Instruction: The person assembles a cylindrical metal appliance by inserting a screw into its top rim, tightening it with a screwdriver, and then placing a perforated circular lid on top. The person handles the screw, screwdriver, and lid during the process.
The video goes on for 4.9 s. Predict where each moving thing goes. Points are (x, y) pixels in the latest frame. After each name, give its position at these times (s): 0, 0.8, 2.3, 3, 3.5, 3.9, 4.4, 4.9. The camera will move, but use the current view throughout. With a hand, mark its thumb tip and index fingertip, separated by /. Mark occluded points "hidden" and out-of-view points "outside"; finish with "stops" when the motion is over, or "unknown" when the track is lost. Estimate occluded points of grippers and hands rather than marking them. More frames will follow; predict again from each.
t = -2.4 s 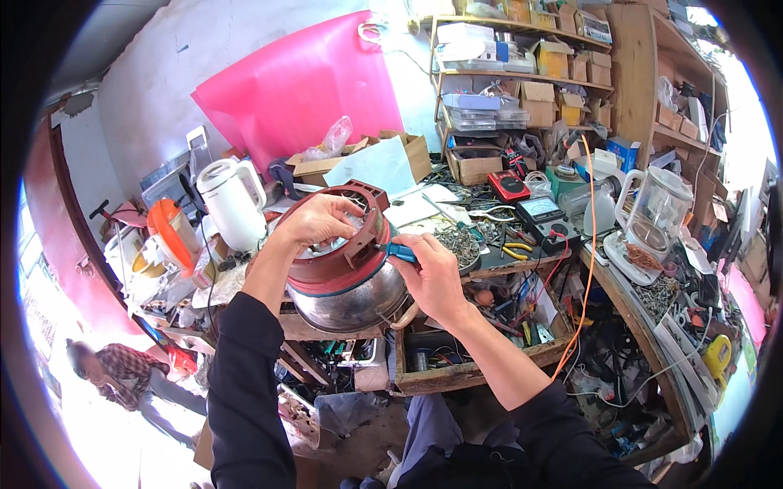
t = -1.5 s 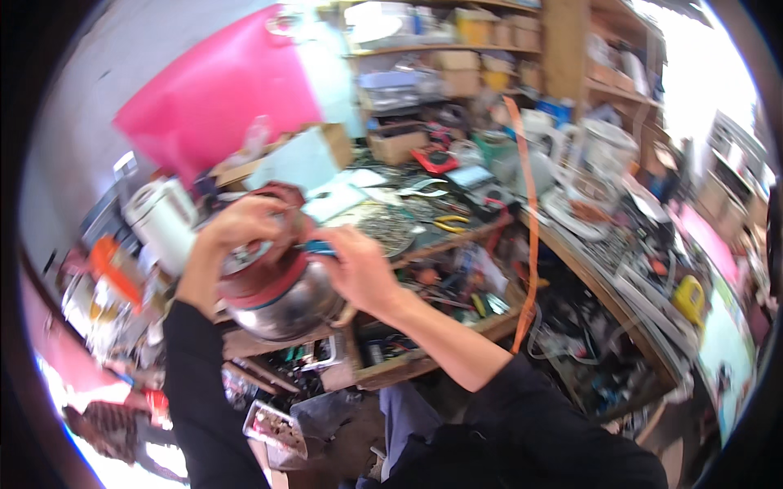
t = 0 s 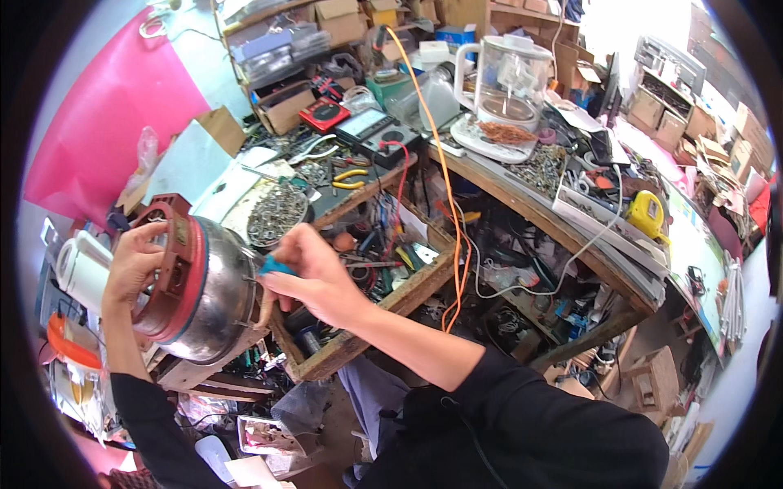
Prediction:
steel pot appliance with red-brown base: (198, 287) (193, 288) (187, 285) (183, 290) stops
short teal-handled screwdriver: (275, 267) hidden (502, 258) (246, 274) (219, 268) (211, 268) (210, 263) (207, 262)
orange power cord: (450, 202) (445, 189) (458, 147) (348, 160) stops
right hand: (268, 279)/(279, 254) (438, 209)/(444, 215) (506, 240)/(516, 233) (238, 286)/(233, 258) (209, 279)/(210, 259) (209, 275)/(200, 257) stops

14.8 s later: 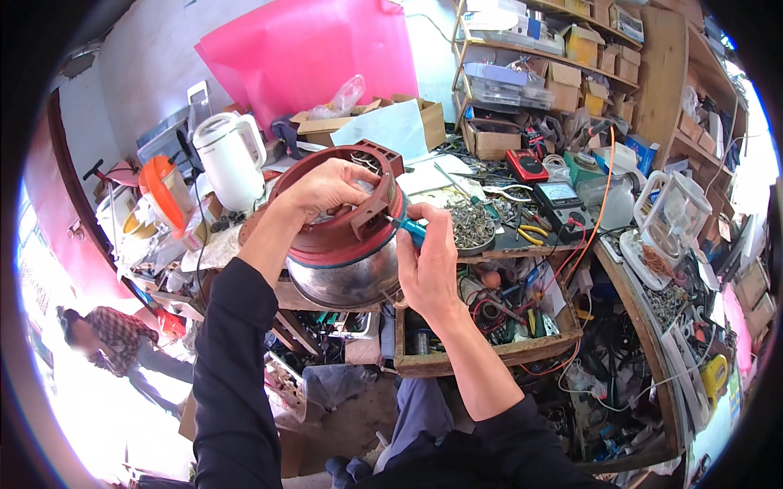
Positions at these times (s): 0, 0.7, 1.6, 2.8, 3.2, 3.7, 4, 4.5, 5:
short teal-handled screwdriver: (411, 227) (410, 228) (407, 230) (398, 224) (399, 228) (402, 227) (394, 223) stops

